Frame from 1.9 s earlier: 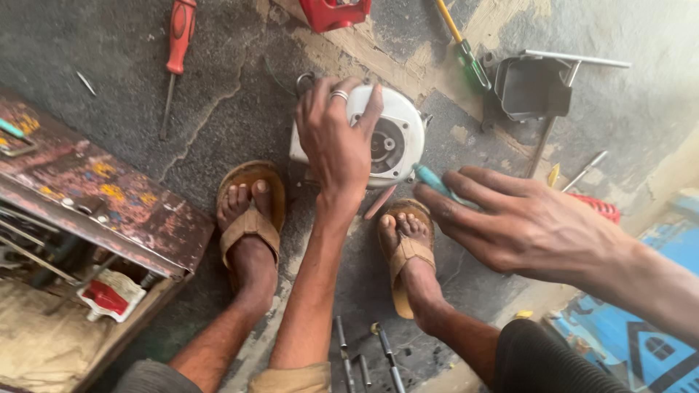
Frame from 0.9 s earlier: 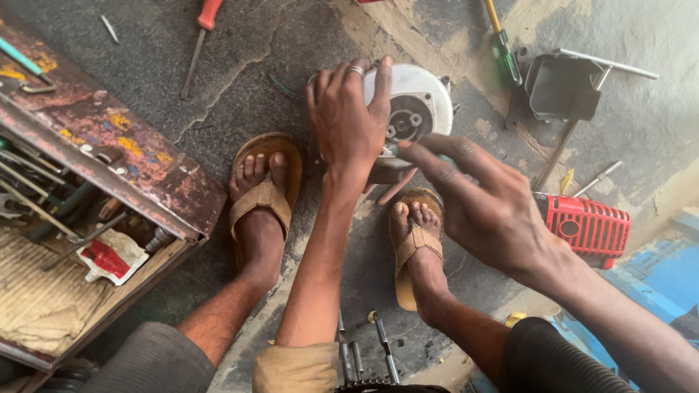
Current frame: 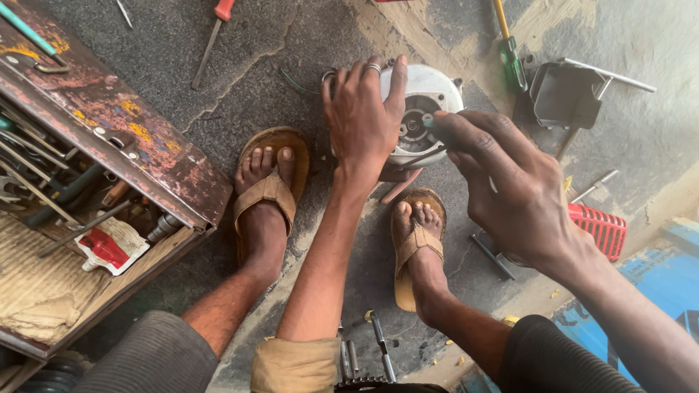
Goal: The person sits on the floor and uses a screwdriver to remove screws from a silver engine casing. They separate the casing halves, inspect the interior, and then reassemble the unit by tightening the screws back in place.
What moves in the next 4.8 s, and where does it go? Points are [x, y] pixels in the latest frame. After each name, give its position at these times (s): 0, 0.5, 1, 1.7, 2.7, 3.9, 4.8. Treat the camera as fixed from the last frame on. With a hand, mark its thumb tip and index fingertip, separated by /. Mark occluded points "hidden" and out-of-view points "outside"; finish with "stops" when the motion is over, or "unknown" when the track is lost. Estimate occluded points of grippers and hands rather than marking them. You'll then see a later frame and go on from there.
teal T-handle screwdriver: [429, 121] hidden hidden [401, 178] hidden [430, 171] [421, 175]
left hand: [401, 63]/[378, 63] [404, 61]/[374, 65] [401, 60]/[374, 64] [428, 83]/[388, 69] [453, 88]/[419, 64] [407, 98]/[424, 77] [433, 180]/[440, 166]
right hand: [456, 155]/[446, 122] [433, 159]/[446, 113] [442, 171]/[422, 148] [403, 175]/[399, 167] [420, 177]/[377, 128] [437, 215]/[442, 194] outside

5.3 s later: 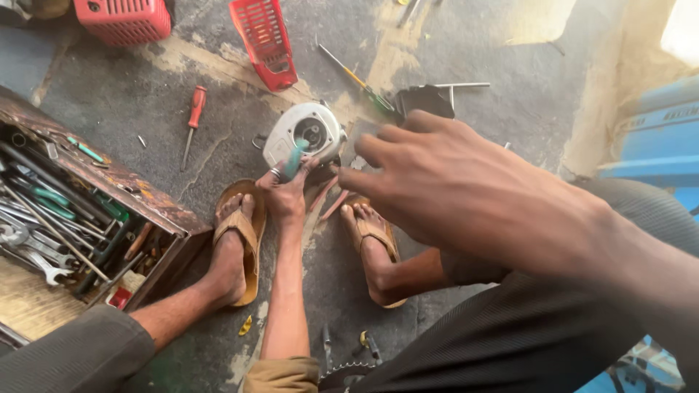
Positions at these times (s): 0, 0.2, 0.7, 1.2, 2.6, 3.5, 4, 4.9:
teal T-handle screwdriver: [294, 160] [283, 173] [285, 164] [284, 166] [292, 160] [301, 157] [292, 156] [294, 166]
left hand: [310, 163]/[302, 157] [307, 162]/[298, 151] [304, 167]/[298, 155] [295, 168]/[299, 160] [308, 166]/[305, 155] [312, 167]/[314, 157] [308, 165]/[309, 156] [318, 176]/[308, 161]
right hand: [394, 230]/[349, 175] [387, 274]/[332, 197] [360, 182]/[325, 163] [346, 183]/[318, 169] [345, 206]/[313, 175] [343, 185]/[304, 165] [338, 167]/[320, 159] [308, 167]/[302, 158]

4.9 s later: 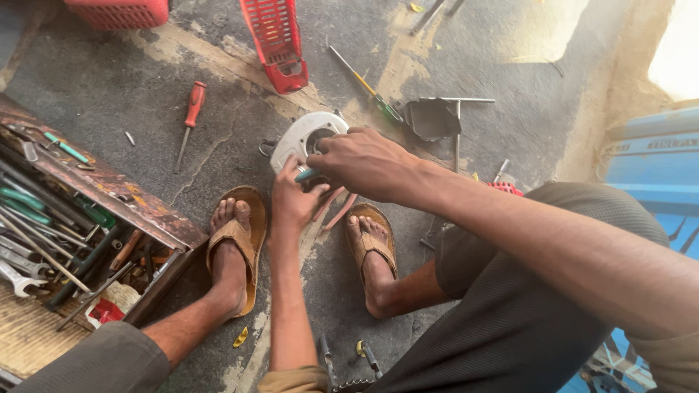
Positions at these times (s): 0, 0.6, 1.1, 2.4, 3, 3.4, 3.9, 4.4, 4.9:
teal T-handle screwdriver: [308, 174] [308, 157] [345, 94] [363, 118] [370, 151] [373, 126] [375, 146] [359, 143] [369, 155]
left hand: [330, 185]/[319, 168] [333, 177]/[322, 174] [358, 154]/[355, 142] [361, 159]/[359, 144] [363, 162]/[367, 150] [358, 152]/[369, 142] [370, 154]/[374, 142] [368, 148]/[356, 150] [363, 156]/[365, 154]
right hand: [327, 178]/[321, 168] [330, 152]/[332, 147] [362, 96]/[372, 94] [370, 119]/[379, 116] [363, 142]/[343, 144] [344, 139]/[332, 120] [366, 140]/[363, 148] [353, 141]/[363, 109] [376, 137]/[360, 141]

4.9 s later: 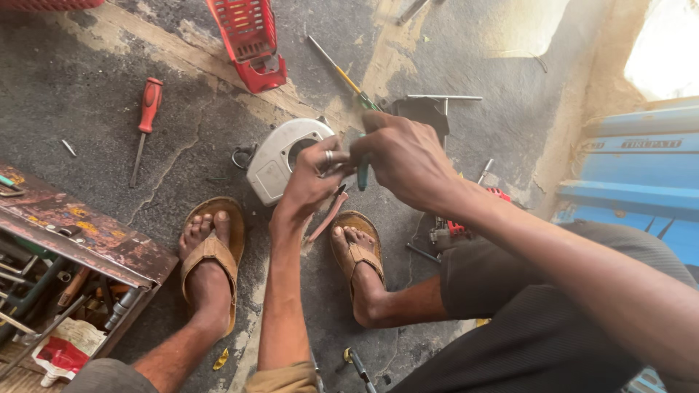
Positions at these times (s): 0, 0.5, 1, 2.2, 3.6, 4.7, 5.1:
teal T-handle screwdriver: [362, 169] [330, 151] [339, 158] [345, 152] [343, 153] [352, 162] [350, 161]
left hand: [353, 167]/[355, 165] [351, 158]/[340, 153] [357, 171]/[351, 168] [357, 156]/[344, 157] [348, 158]/[348, 157] [350, 160]/[341, 155] [343, 167]/[347, 163]
right hand: [372, 153]/[354, 158] [336, 152]/[355, 123] [363, 161]/[373, 173] [341, 169]/[335, 126] [354, 139]/[348, 133] [349, 170]/[318, 150] [351, 158]/[307, 149]

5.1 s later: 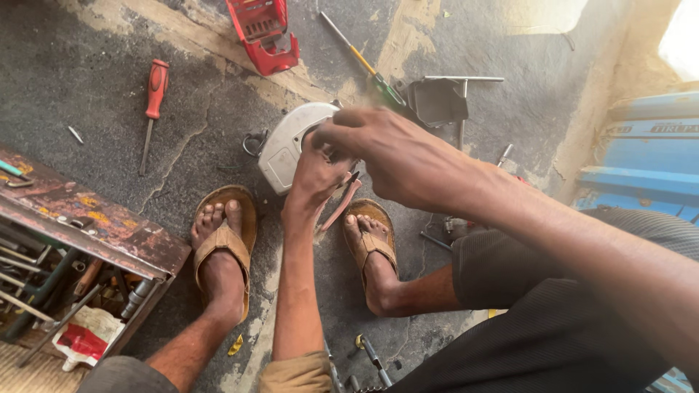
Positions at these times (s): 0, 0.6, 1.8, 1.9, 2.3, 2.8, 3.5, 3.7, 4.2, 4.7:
teal T-handle screwdriver: [363, 146] [361, 145] [361, 157] [361, 156] hidden hidden [340, 147] [339, 120] [347, 82] [330, 70]
left hand: [355, 151]/[359, 147] [374, 147]/[359, 140] [374, 158]/[375, 147] [372, 158]/[373, 148] [368, 147]/[366, 147] [364, 147]/[368, 138] [361, 145]/[356, 143] [362, 148]/[356, 138] [310, 118]/[312, 121] [274, 113]/[301, 126]
right hand: [364, 144]/[317, 134] [363, 163]/[357, 136] [371, 153]/[356, 146] [372, 153]/[357, 146] [351, 149]/[355, 102] [369, 138]/[332, 134] [375, 138]/[352, 131] [366, 119]/[373, 124] [368, 92]/[361, 76] [343, 78]/[340, 59]

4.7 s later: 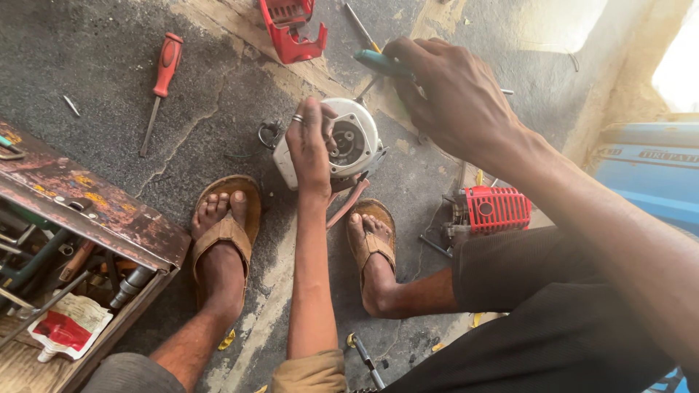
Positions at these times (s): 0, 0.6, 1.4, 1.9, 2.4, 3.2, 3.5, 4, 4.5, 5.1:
teal T-handle screwdriver: [382, 64] [386, 71] [380, 99] [353, 78] [348, 66] [322, 66] [325, 70] [293, 70] stops
left hand: [307, 103]/[331, 118] [263, 111]/[303, 110] [303, 107]/[322, 107] [362, 95]/[362, 87] [367, 75]/[356, 68] [360, 82]/[357, 71] [363, 82]/[358, 85] [343, 78]/[343, 84] [344, 85]/[344, 101] [343, 80]/[343, 96]
right hand: [395, 74]/[393, 55] [403, 89]/[406, 84] [403, 109]/[382, 98] [401, 90]/[355, 64] [360, 73]/[339, 36] [378, 93]/[365, 65] [373, 106]/[364, 98] [372, 100]/[366, 92] [374, 100]/[364, 87] [374, 101]/[362, 83]

